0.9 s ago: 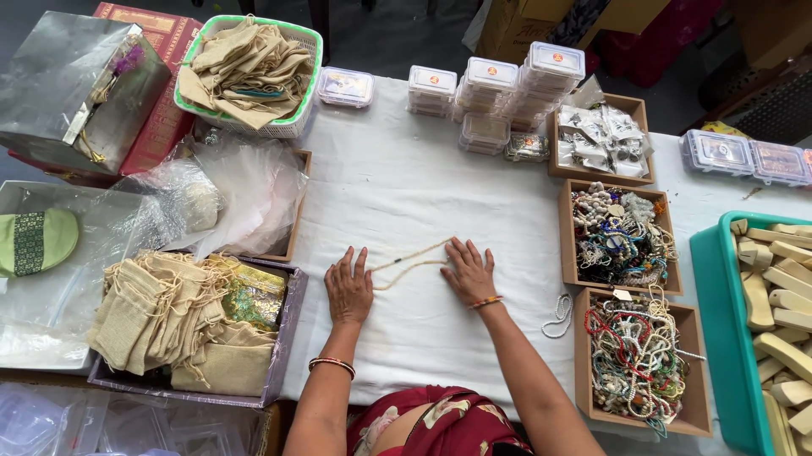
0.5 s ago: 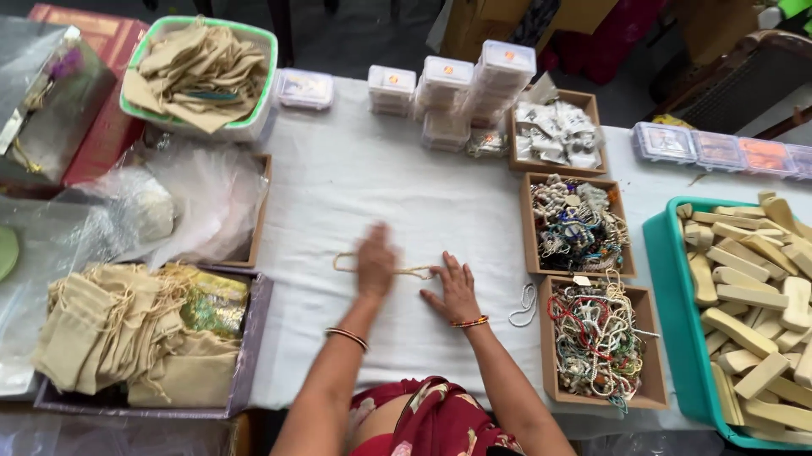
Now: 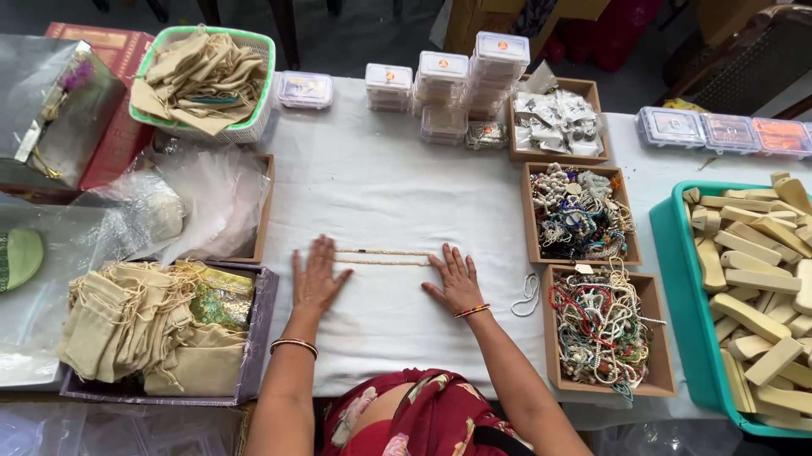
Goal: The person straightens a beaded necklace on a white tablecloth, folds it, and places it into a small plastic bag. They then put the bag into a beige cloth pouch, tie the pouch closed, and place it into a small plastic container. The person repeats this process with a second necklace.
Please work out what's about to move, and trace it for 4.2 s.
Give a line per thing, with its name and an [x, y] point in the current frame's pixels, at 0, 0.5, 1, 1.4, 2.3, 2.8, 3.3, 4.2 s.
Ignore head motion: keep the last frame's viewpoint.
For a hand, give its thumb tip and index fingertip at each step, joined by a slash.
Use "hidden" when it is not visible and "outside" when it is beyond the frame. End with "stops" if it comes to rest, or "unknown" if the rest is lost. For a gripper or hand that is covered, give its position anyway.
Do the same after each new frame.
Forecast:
cream beaded necklace: [378, 257] [385, 255] [378, 258] [379, 258] [381, 259] [385, 256] [398, 256] [405, 262]
left hand: [357, 265]/[334, 236] [396, 276]/[378, 242] [407, 273]/[414, 258] [419, 273]/[417, 268] [373, 288]/[370, 263] [387, 286]/[382, 258] [396, 283]/[393, 259] [368, 284]/[370, 270]
right hand: [423, 284]/[431, 255] [424, 287]/[430, 256] [422, 276]/[422, 266] [425, 273]/[424, 269] [428, 264]/[428, 260] [402, 279]/[404, 254] [405, 271]/[403, 261] [436, 272]/[440, 261]

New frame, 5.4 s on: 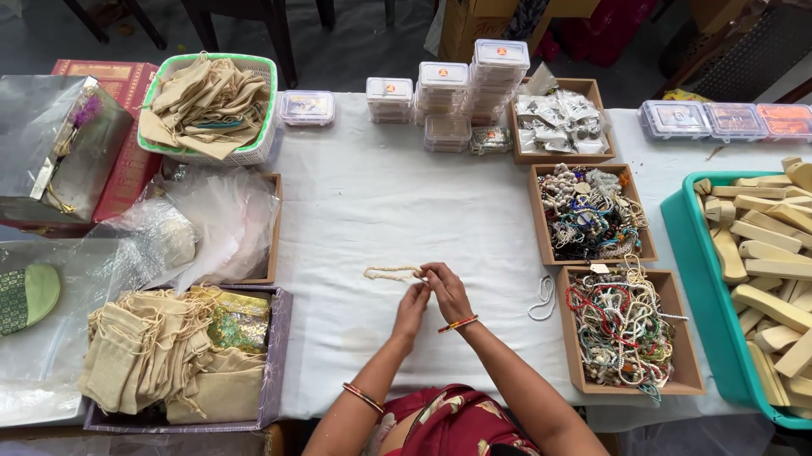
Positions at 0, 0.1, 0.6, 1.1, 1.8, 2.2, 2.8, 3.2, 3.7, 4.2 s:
cream beaded necklace: [396, 272] [395, 276] [404, 261] [412, 269] [395, 266] [393, 267] [393, 268] [411, 267] [417, 262] [404, 278]
left hand: [425, 288]/[429, 288] [424, 279]/[427, 283] [382, 250]/[390, 257] [360, 269]/[367, 278] [382, 304]/[364, 267] [382, 305]/[365, 268] [390, 285]/[372, 261] [391, 290]/[371, 263] [425, 296]/[415, 270] [371, 281]/[364, 275]
right hand: [431, 273]/[424, 270] [432, 264]/[419, 263] [429, 275]/[424, 276] [458, 263]/[458, 263] [407, 285]/[417, 251] [382, 290]/[392, 254] [396, 282]/[403, 252] [433, 278]/[443, 252] [424, 283]/[424, 271] [447, 281]/[454, 280]

